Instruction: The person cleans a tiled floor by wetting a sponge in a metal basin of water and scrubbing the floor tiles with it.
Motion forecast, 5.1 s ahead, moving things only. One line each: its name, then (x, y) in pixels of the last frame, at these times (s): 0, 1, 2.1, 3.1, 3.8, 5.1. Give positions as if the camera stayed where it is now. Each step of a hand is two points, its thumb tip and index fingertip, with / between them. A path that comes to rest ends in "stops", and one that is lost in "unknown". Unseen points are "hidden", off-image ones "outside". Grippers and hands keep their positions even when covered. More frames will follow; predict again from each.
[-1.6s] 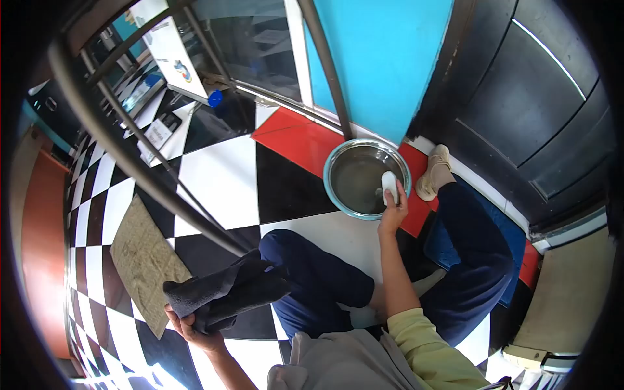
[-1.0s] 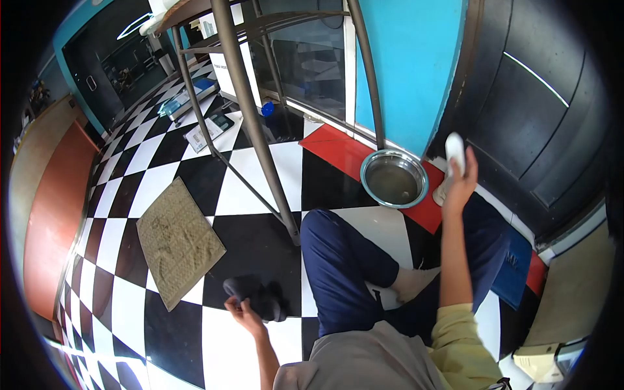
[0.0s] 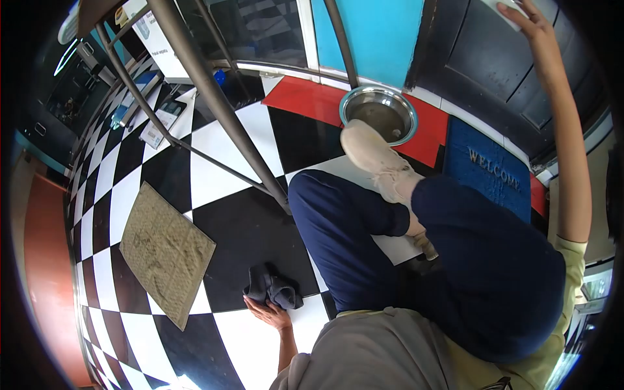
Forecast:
white sponge: (507, 10) (363, 107) (349, 111) (304, 114) (291, 102) (295, 94)
dark grey cloth: (272, 288) (282, 246) (279, 262) (273, 246) (260, 238) (242, 236)
round metal basin: (378, 116) (378, 116) (369, 113) (323, 115) (306, 110) (297, 101)
left hand: (266, 300)/(246, 296) (288, 254)/(265, 249) (301, 269)/(281, 269) (279, 255)/(263, 252) (252, 247)/(239, 244) (226, 230)/(214, 229)
right hand: (495, 4)/outside (369, 112)/(361, 98) (349, 115)/(345, 106) (303, 117)/(300, 109) (290, 103)/(288, 95) (297, 97)/(293, 86)

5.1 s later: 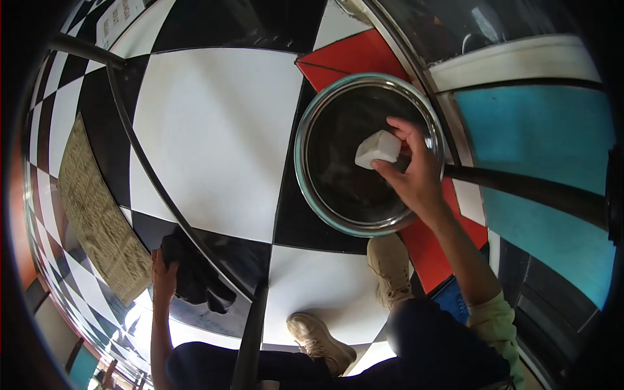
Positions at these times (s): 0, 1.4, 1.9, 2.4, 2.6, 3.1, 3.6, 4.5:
white sponge: (378, 150) (222, 68) (215, 82) (218, 88) (230, 48) (250, 85) (254, 107) (242, 123)
left hand: (176, 264)/(160, 247) (190, 266)/(169, 248) stops
right hand: (376, 161)/(388, 125) (220, 69)/(224, 50) (215, 83)/(215, 63) (220, 86)/(219, 70) (228, 44)/(236, 34) (250, 78)/(245, 67) (258, 106)/(247, 92) (247, 123)/(236, 106)

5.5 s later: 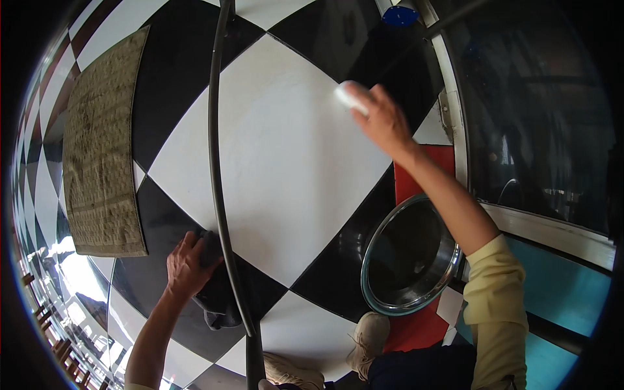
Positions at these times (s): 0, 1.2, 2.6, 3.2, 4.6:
white sponge: (354, 97) (341, 102) (351, 114) (365, 109) (340, 88)
right hand: (355, 111)/(348, 86) (347, 115)/(336, 92) (358, 127)/(348, 105) (369, 121)/(361, 99) (347, 101)/(337, 83)

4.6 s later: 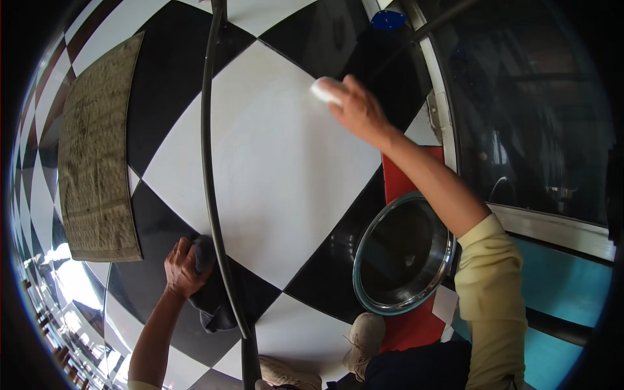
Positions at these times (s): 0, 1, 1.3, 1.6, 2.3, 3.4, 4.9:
white sponge: (329, 93) (346, 96) (332, 85) (317, 72) (318, 74) (319, 93) (306, 118)
left hand: (208, 264)/(200, 249) (206, 265)/(198, 248) (207, 255)/(194, 242) (207, 250)/(192, 244) (206, 248)/(191, 245) (208, 251)/(188, 241) (204, 246)/(190, 243)
right hand: (336, 105)/(325, 87) (350, 110)/(339, 90) (338, 98)/(327, 78) (326, 90)/(313, 68) (324, 89)/(314, 68) (324, 108)/(311, 87) (313, 133)/(296, 110)

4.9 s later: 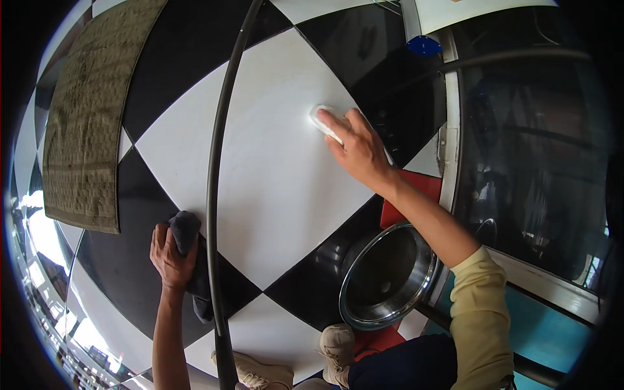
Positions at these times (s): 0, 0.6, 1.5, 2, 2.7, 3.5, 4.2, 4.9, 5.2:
white sponge: (329, 123) (319, 129) (345, 112) (316, 131) (329, 104) (301, 148) (292, 131) (273, 157) (266, 161)
right hand: (330, 140)/(322, 113) (326, 141)/(317, 117) (345, 133)/(339, 107) (324, 141)/(313, 116) (333, 120)/(324, 92) (315, 161)/(299, 138) (304, 150)/(289, 129) (289, 171)/(270, 156) (283, 176)/(262, 162)

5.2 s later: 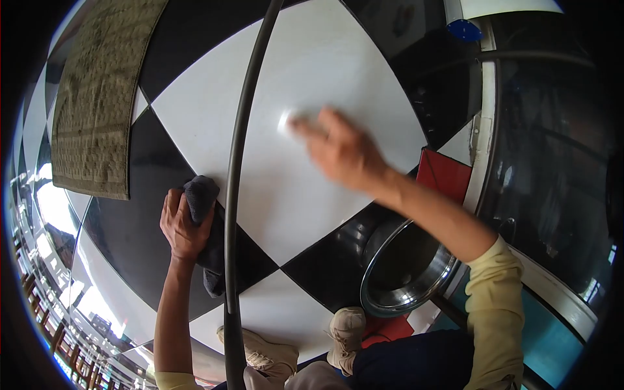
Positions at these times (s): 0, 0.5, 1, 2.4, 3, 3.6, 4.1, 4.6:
white sponge: (299, 126) (285, 134) (263, 185) (273, 138) (285, 125) (265, 145) (275, 123) (268, 176)
right hand: (317, 143)/(295, 126) (304, 149)/(277, 132) (270, 193)/(249, 186) (290, 155)/(270, 139) (301, 144)/(281, 123) (275, 157)/(255, 142) (289, 148)/(267, 132) (287, 172)/(264, 157)

